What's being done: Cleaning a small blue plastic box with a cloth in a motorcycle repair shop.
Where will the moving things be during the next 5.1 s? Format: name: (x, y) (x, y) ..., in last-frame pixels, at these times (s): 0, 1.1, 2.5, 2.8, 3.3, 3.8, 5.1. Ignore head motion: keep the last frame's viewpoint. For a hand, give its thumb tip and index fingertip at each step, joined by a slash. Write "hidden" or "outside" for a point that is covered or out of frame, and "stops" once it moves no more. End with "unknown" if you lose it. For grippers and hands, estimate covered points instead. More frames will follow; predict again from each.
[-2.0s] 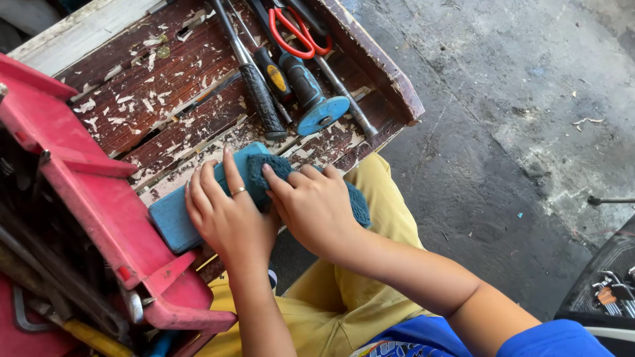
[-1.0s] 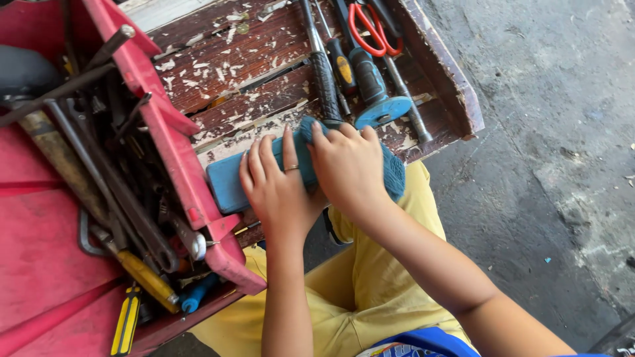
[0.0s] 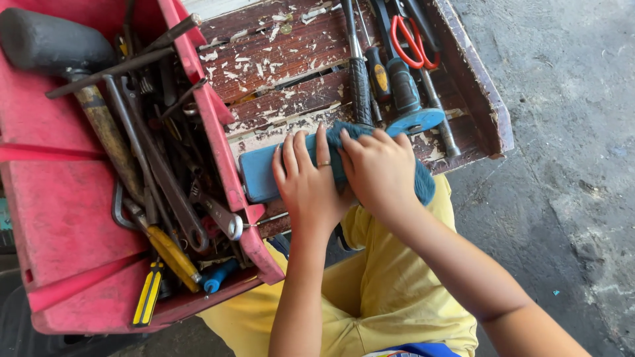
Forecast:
small blue plastic box: (303, 164) (300, 163) (302, 167) (306, 163) (303, 166) (311, 152) (314, 172)
dark teal cloth: (387, 164) (378, 167) (409, 196) (379, 191) (366, 168) (415, 183) (361, 177)
left hand: (344, 180)/(320, 127) (351, 182)/(318, 128) (361, 183)/(319, 130) (354, 184)/(323, 130) (324, 156)/(321, 130) (333, 181)/(270, 139) (359, 219)/(330, 181)
right hand: (342, 154)/(342, 137) (355, 164)/(354, 149) (414, 179)/(409, 168) (370, 185)/(369, 167) (349, 159)/(345, 139) (425, 157)/(414, 136) (330, 154)/(319, 134)

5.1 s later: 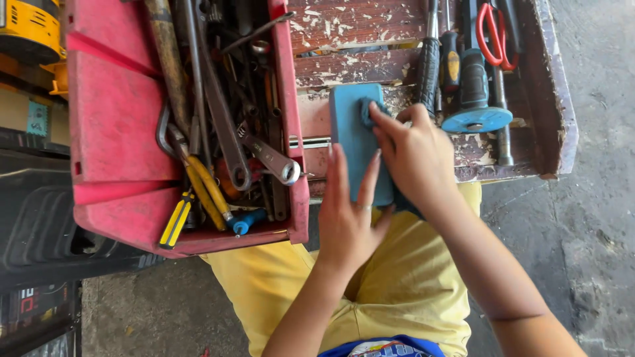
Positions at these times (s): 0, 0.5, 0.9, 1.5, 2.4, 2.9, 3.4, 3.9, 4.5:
small blue plastic box: (361, 145) (357, 136) (354, 134) (356, 136) (363, 136) (363, 141) (359, 142) stops
dark teal cloth: (402, 164) (404, 150) (400, 148) (397, 149) (404, 139) (409, 148) (406, 155) (412, 148) (404, 154)
left hand: (390, 205)/(379, 156) (391, 185)/(374, 146) (389, 179)/(370, 143) (390, 181)/(370, 148) (393, 188)/(334, 145) (394, 189)/(332, 149) (392, 189)/(331, 145) (395, 186)/(335, 147) (390, 187)/(335, 146)
right hand: (377, 133)/(371, 110) (381, 141)/(374, 104) (381, 145)/(374, 120) (373, 146)/(366, 127) (373, 103)/(367, 88) (363, 119)/(360, 108) (360, 122)/(364, 118) (348, 88)/(361, 85) (347, 118)/(362, 116)

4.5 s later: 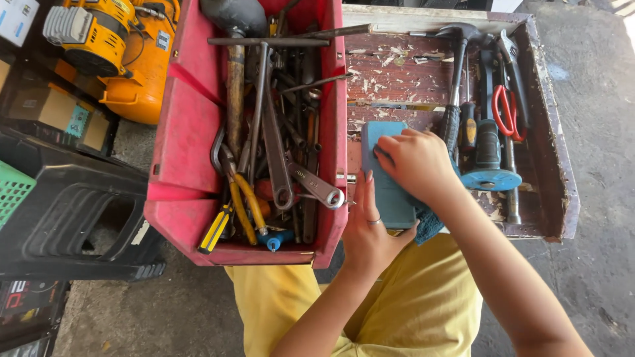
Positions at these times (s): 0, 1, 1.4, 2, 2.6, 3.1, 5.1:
small blue plastic box: (389, 175) (390, 172) (390, 167) (390, 165) (390, 162) (394, 160) (398, 158)
dark teal cloth: (427, 193) (429, 191) (428, 184) (432, 191) (428, 185) (423, 185) (439, 157)
left hand: (412, 221)/(370, 178) (415, 217)/(364, 180) (414, 212)/(362, 176) (415, 207)/(365, 176) (416, 208)/(370, 176) (422, 209)/(372, 175) (422, 208)/(378, 174)
right hand: (378, 155)/(392, 156) (370, 162)/(385, 161) (371, 151)/(382, 147) (376, 168)/(387, 170) (370, 146)/(386, 147) (384, 132)/(394, 129) unknown

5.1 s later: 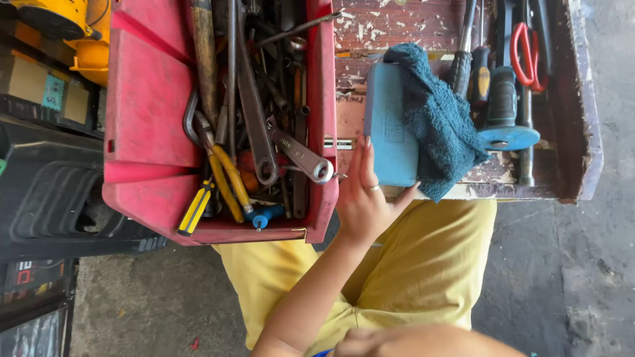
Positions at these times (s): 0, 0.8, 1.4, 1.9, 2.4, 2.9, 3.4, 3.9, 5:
dark teal cloth: (440, 124) (440, 124) (440, 124) (432, 133) (438, 142) (443, 139) (449, 163) (446, 154) (452, 178)
left hand: (420, 181)/(369, 146) (419, 181)/(371, 143) (418, 178)/(368, 144) (415, 178)/(364, 141) (412, 177)/(366, 144) (408, 185)/(365, 143) (391, 180)/(367, 149) (406, 186)/(366, 147) (377, 178)/(367, 148)

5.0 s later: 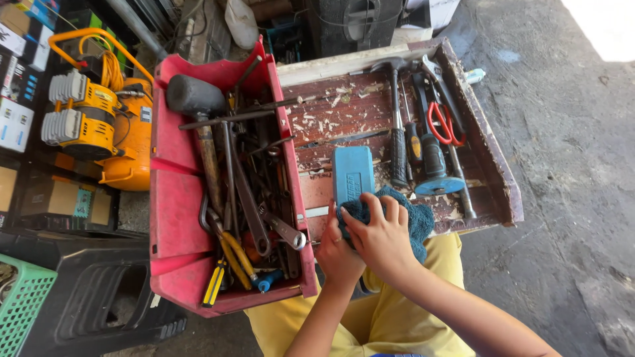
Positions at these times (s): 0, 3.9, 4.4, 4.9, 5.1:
small blue plastic box: (354, 192) (361, 206) stops
dark teal cloth: (402, 220) (393, 232) stops

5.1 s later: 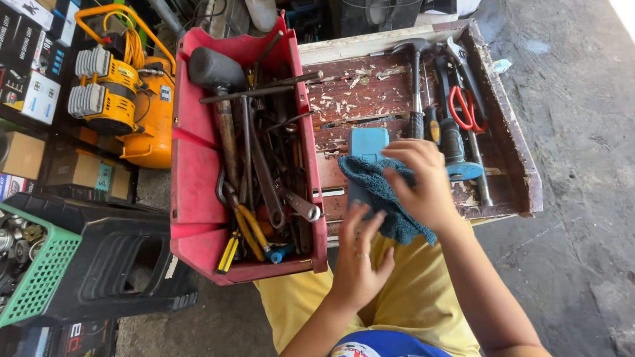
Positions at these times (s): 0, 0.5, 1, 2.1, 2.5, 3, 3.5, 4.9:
small blue plastic box: (369, 174) (366, 174) (362, 171) (366, 172) (371, 176) (376, 181) (382, 185) (382, 165)
dark teal cloth: (394, 196) (407, 198) (409, 203) (419, 193) (419, 188) (434, 204) (424, 191) (439, 184)
left hand: (389, 244)/(379, 216) (383, 221)/(344, 182) (375, 214)/(344, 178) (379, 219)/(347, 176) (378, 218)/(351, 174) (380, 220)/(358, 172) (387, 226)/(365, 176) (388, 215)/(362, 177)
right hand: (396, 167)/(387, 154) (357, 192)/(347, 173) (362, 194)/(352, 174) (359, 193)/(357, 164) (346, 154)/(351, 126) (367, 175)/(373, 163) (368, 140)/(369, 132) (381, 194)/(377, 184)

